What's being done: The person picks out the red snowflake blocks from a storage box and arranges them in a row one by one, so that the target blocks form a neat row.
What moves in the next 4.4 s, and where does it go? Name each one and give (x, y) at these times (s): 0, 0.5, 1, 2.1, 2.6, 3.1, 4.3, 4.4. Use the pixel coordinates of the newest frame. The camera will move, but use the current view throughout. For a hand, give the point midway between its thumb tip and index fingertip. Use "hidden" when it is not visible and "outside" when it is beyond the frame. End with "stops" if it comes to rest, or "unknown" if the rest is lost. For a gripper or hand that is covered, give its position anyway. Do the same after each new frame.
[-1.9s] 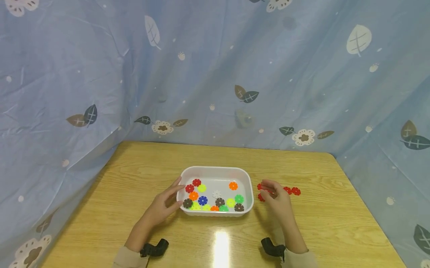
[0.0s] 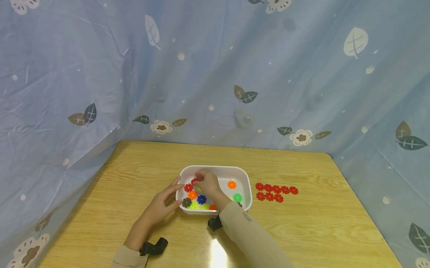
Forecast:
red snowflake block: (195, 182) (195, 183) (194, 183) (196, 180) (199, 178) (222, 180) (285, 190) (287, 192)
right hand: (194, 180) (194, 183) (194, 186) (193, 181) (199, 177) (223, 181) (289, 191) (290, 193)

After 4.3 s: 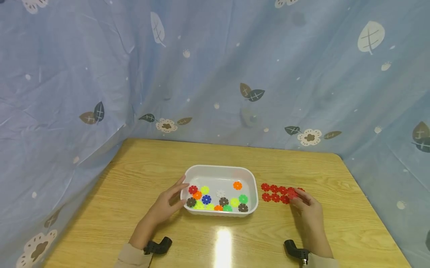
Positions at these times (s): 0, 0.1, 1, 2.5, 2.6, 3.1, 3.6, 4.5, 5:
red snowflake block: (292, 193) (294, 194) (295, 200) stops
right hand: (296, 194) (298, 195) (299, 201) (268, 190) (262, 190) (228, 187) (201, 181) (192, 184) (191, 190)

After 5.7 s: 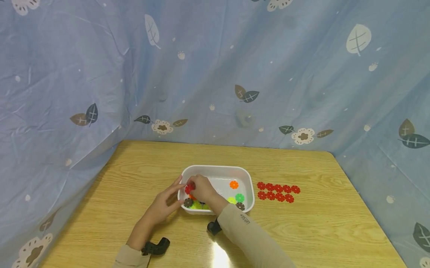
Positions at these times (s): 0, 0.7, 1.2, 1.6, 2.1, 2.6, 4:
red snowflake block: (189, 189) (190, 182) (200, 177) (225, 173) (253, 175) (277, 185) (298, 197)
right hand: (189, 190) (190, 183) (201, 177) (227, 174) (257, 175) (280, 184) (305, 198)

